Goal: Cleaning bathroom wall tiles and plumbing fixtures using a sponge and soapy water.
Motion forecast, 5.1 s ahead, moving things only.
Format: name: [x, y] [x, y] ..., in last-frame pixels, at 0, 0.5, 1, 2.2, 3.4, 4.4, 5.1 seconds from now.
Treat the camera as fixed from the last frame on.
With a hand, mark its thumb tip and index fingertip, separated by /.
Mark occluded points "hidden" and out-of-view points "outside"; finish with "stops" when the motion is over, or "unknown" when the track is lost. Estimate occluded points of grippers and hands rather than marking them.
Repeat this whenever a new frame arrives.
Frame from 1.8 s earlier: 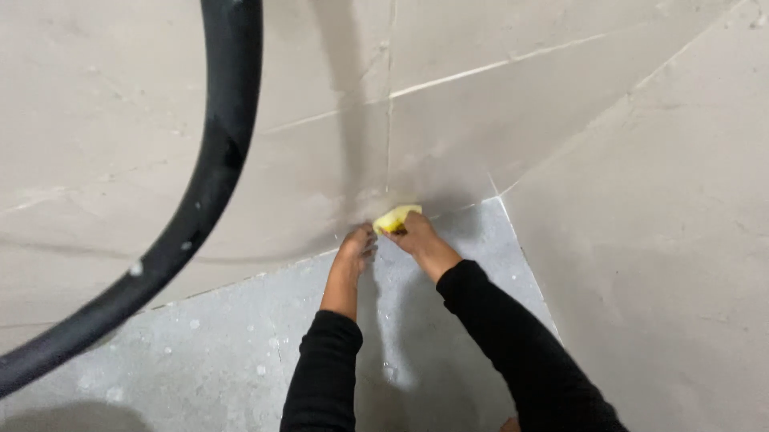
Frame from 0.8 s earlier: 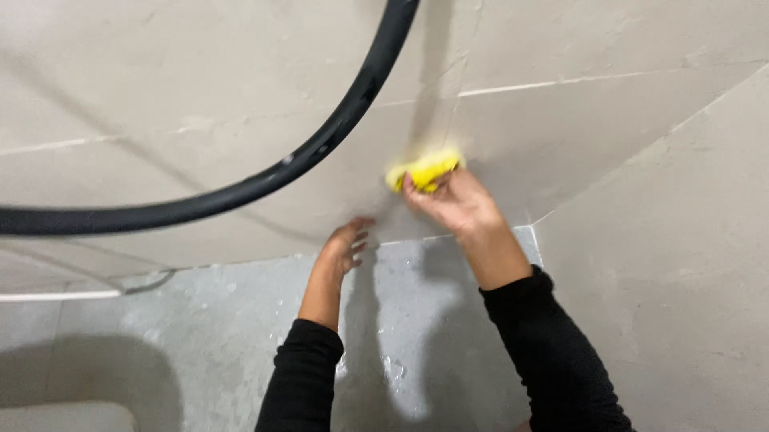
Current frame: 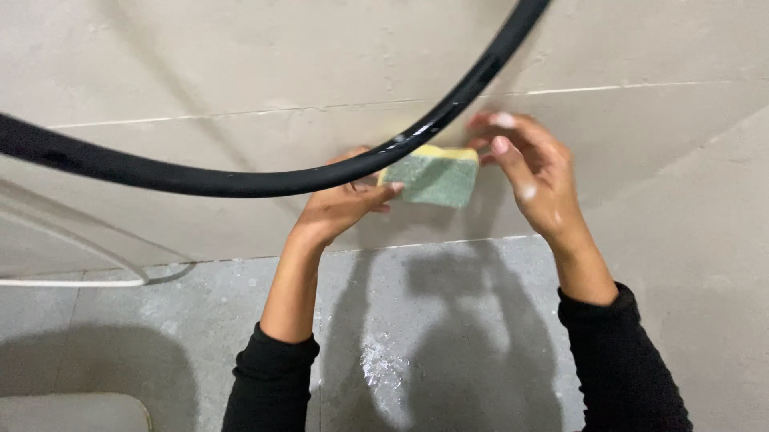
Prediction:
yellow sponge with green scouring pad: [430, 175] [370, 184] [343, 206] [320, 196] [310, 186] [316, 206] [302, 204]
left hand: [401, 187]/[393, 168] [326, 185]/[318, 194] [300, 202]/[299, 202] [280, 204]/[282, 200] [278, 188]/[289, 185] [268, 189]/[274, 207] [265, 195]/[272, 212]
right hand: [487, 149]/[473, 127] [375, 200]/[360, 195] [346, 214]/[336, 212] [328, 212]/[316, 211] [313, 192]/[300, 176] [326, 210]/[314, 198] [314, 206]/[292, 192]

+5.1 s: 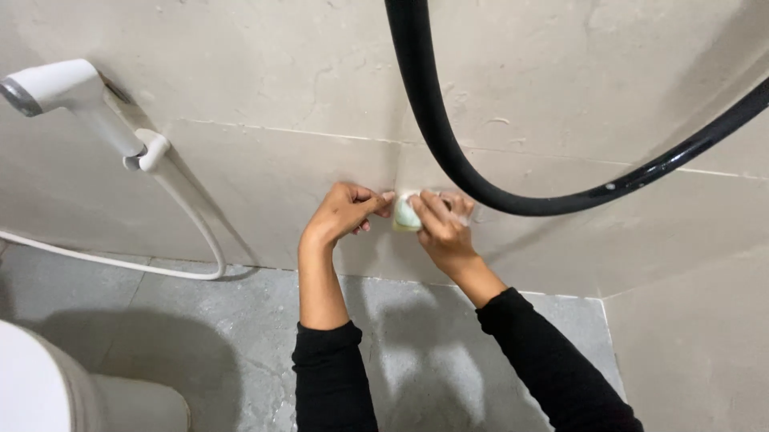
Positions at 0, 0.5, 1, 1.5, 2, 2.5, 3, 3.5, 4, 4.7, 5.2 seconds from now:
yellow sponge with green scouring pad: [417, 211] [415, 173] [494, 129] [466, 187] [471, 198] [475, 228] [434, 223] [451, 221] [444, 215] [443, 226] [435, 271]
left hand: [389, 196]/[386, 212] [383, 186]/[378, 204] [391, 194]/[384, 210] [396, 198]/[387, 215] [397, 197]/[389, 215] [396, 199]/[388, 215] [385, 236]/[392, 231] [403, 238]/[401, 241] [429, 259]/[433, 241] [407, 233]/[411, 239] [388, 275]/[391, 273]
right hand: [424, 215]/[414, 199] [432, 183]/[416, 158] [488, 132]/[491, 118] [472, 184]/[478, 179] [475, 196]/[471, 181] [477, 232]/[472, 217] [431, 224]/[427, 218] [457, 232]/[456, 223] [436, 221]/[464, 196] [424, 237]/[418, 227] [425, 284]/[414, 274]

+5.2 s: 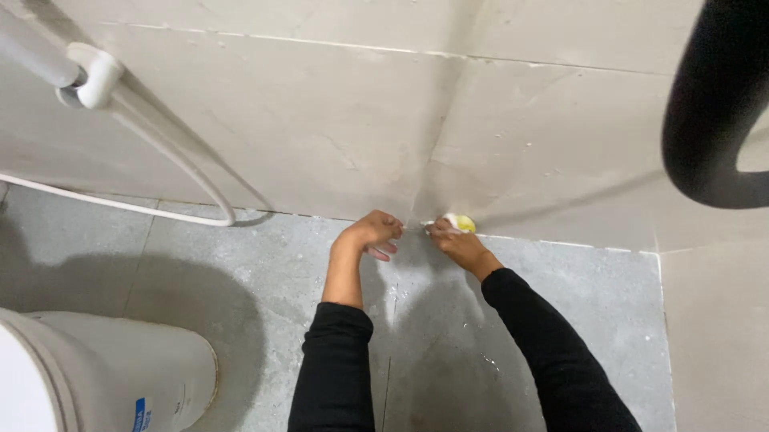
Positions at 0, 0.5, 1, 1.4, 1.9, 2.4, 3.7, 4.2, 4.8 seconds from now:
yellow sponge with green scouring pad: [451, 226] [447, 207] [473, 229] [501, 188] [552, 181] [603, 174] hidden [526, 217] [567, 218]
left hand: [399, 233]/[402, 231] [405, 224]/[401, 213] [405, 231]/[402, 215] [432, 226]/[430, 212] [425, 224]/[427, 229] [455, 231]/[452, 221] [434, 245]/[428, 233] [452, 237]/[452, 220] [494, 241]/[492, 225]
right hand: [440, 239]/[428, 230] [437, 225]/[427, 222] [468, 243]/[464, 240] [506, 190]/[491, 187] [489, 256]/[484, 240] [566, 209]/[555, 203] [465, 244]/[460, 232] [527, 235]/[508, 228] [548, 225]/[543, 224]

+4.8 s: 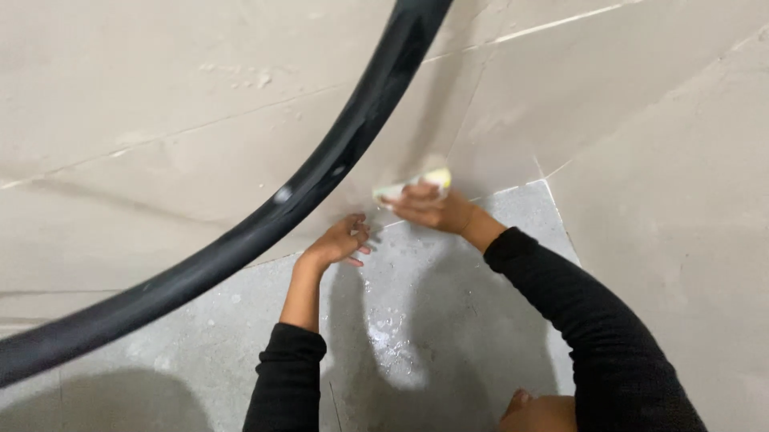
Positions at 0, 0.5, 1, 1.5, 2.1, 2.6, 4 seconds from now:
yellow sponge with green scouring pad: [412, 188] [458, 207] [435, 193] [431, 97] [466, 48] [214, 109] outside
left hand: [367, 233]/[365, 215] [384, 247]/[378, 219] [389, 239]/[385, 215] [377, 193]/[387, 176] [324, 167]/[335, 148] [140, 196]/[166, 189] [23, 233]/outside
right hand: [401, 202]/[393, 204] [458, 224]/[448, 221] [432, 216]/[417, 213] [447, 110]/[430, 102] [469, 85]/[485, 51] [212, 151]/[163, 139] [72, 6]/outside

